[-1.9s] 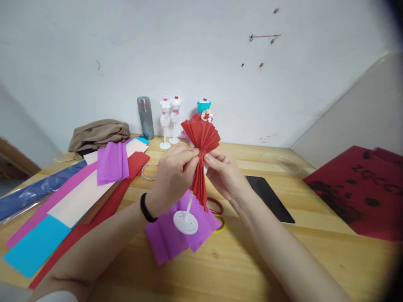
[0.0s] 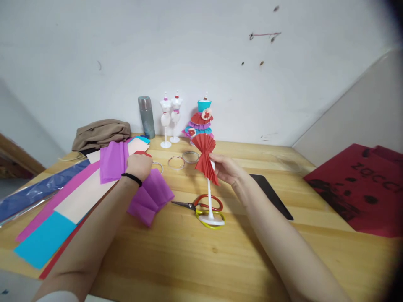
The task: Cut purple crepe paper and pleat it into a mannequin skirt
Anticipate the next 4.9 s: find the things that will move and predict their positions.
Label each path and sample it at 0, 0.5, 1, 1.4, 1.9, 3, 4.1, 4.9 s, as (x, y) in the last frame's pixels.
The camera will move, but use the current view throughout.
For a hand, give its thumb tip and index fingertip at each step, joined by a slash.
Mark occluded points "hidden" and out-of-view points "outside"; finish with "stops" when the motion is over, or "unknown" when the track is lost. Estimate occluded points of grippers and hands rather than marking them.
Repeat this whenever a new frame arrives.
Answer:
white mini mannequin on a stand: (209, 185) (211, 183) (209, 185) (202, 194) (192, 192) (213, 186) (205, 190) (204, 192)
pleated red crepe paper: (205, 156) (209, 152) (204, 155) (191, 165) (183, 169) (193, 177) (183, 188) (181, 190)
purple crepe paper sheet: (150, 195) (149, 199) (149, 199) (149, 199) (149, 199) (149, 199) (132, 194) (130, 195)
scissors with red and yellow handles: (200, 209) (202, 209) (211, 259) stops
left hand: (147, 163)/(150, 167) (192, 207)/(192, 208) (175, 198)/(178, 200) (186, 160)/(184, 170) (185, 166)/(181, 170) (164, 167)/(162, 168) (131, 174)/(136, 175) (129, 174)/(133, 175)
right hand: (206, 156)/(204, 155) (209, 151)/(208, 152) (205, 155)/(203, 156) (191, 164)/(192, 167) (185, 167)/(183, 171) (192, 178)/(198, 182) (182, 189)/(186, 191) (183, 193)/(185, 188)

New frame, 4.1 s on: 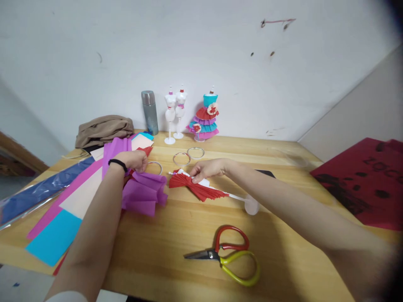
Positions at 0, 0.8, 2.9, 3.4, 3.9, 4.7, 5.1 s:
white mini mannequin on a stand: (211, 186) (209, 188) (241, 193) stops
pleated red crepe paper: (192, 185) (189, 187) (211, 191) stops
purple crepe paper sheet: (144, 192) (142, 193) (184, 163) hidden hidden hidden (224, 131)
left hand: (137, 171)/(142, 172) (135, 171)/(140, 172) (147, 138)/(151, 137) unknown
right hand: (191, 186)/(194, 187) (191, 190)/(193, 184) (204, 151)/(194, 163) (256, 178)/(267, 169) (256, 183)/(270, 179) stops

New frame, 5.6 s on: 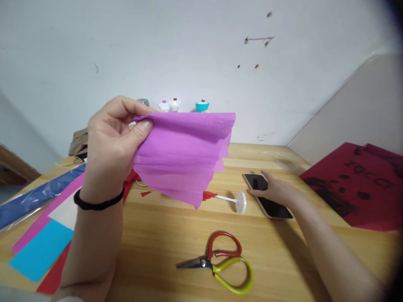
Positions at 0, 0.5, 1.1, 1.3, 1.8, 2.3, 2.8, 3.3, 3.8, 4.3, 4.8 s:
purple crepe paper sheet: (183, 154) (183, 156) (184, 158) (185, 157) (184, 158) (186, 162) (187, 165) (204, 165) (218, 170) (231, 176) (221, 179)
left hand: (153, 123)/(151, 115) (154, 124)/(154, 115) (157, 127)/(156, 117) (158, 126)/(158, 117) (159, 126)/(157, 120) (163, 131)/(162, 124) (164, 131)/(166, 127) (176, 132)/(181, 129) (195, 142)/(210, 142) (206, 149)/(213, 149) (196, 146)/(200, 143)
right hand: (248, 188)/(261, 172) (248, 188)/(261, 172) (248, 188)/(261, 172) (248, 188)/(261, 173) (247, 188)/(258, 175) (276, 206)/(262, 175) (266, 161)/(266, 158) (269, 138)/(247, 144) (292, 150)/(280, 125) (302, 156)/(292, 133) (305, 140)/(276, 128)

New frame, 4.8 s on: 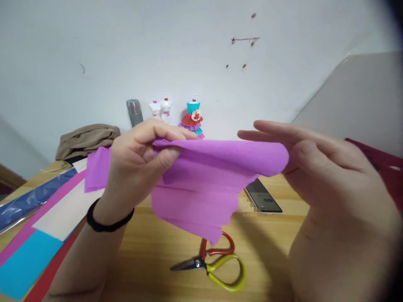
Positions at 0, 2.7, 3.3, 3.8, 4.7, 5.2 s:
purple crepe paper sheet: (208, 180) (212, 183) (224, 179) (208, 187) (206, 158) (215, 167)
left hand: (182, 148)/(185, 145) (186, 151)/(195, 156) (189, 136)/(203, 134) (201, 149)/(209, 149) (204, 162)/(200, 139) (204, 180)/(214, 156)
right hand: (286, 139)/(260, 128) (244, 183)/(229, 151) (246, 142)/(248, 139) (225, 145)/(223, 146) (228, 144)/(224, 137) (228, 146)/(229, 132)

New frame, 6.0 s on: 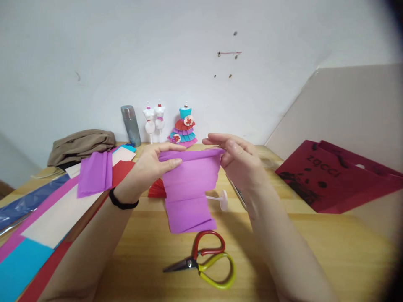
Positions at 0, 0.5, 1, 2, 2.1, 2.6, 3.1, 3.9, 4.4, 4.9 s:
purple crepe paper sheet: (190, 174) (189, 173) (184, 173) (208, 178) (209, 175) (211, 182) (209, 188) (195, 172) stops
left hand: (186, 160)/(187, 150) (180, 164)/(183, 136) (177, 170)/(181, 135) (187, 161)/(182, 133) (188, 160)/(187, 137) (185, 158)/(187, 152) (180, 161)/(186, 156) (181, 155)/(181, 143) (184, 160)/(183, 148) (187, 165)/(186, 152)
right hand: (219, 141)/(209, 138) (203, 157)/(203, 148) (207, 148)/(211, 146) (231, 157)/(228, 140) (233, 157)/(229, 142) (234, 158)/(233, 160) (238, 160)/(236, 156) (210, 160)/(213, 159) (220, 151)/(219, 145) (217, 143)/(218, 133)

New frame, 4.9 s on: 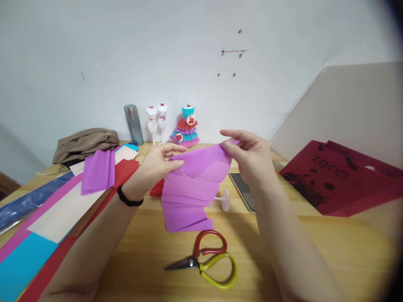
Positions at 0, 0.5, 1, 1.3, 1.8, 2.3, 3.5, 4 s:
purple crepe paper sheet: (200, 170) (203, 171) (206, 171) (205, 173) (198, 173) (202, 160) (197, 169) (200, 164)
left hand: (189, 164)/(189, 151) (190, 162)/(186, 160) (193, 162)/(191, 162) (191, 162)/(191, 158) (187, 161)/(186, 158) (184, 163)/(183, 163) (185, 166)/(179, 172) (189, 166)/(182, 169)
right hand: (220, 142)/(221, 132) (222, 143)/(227, 141) (223, 144)/(227, 141) (222, 148)/(226, 140) (222, 146)/(225, 147) (220, 148)/(222, 142) (215, 153)/(213, 152) (219, 146)/(226, 149)

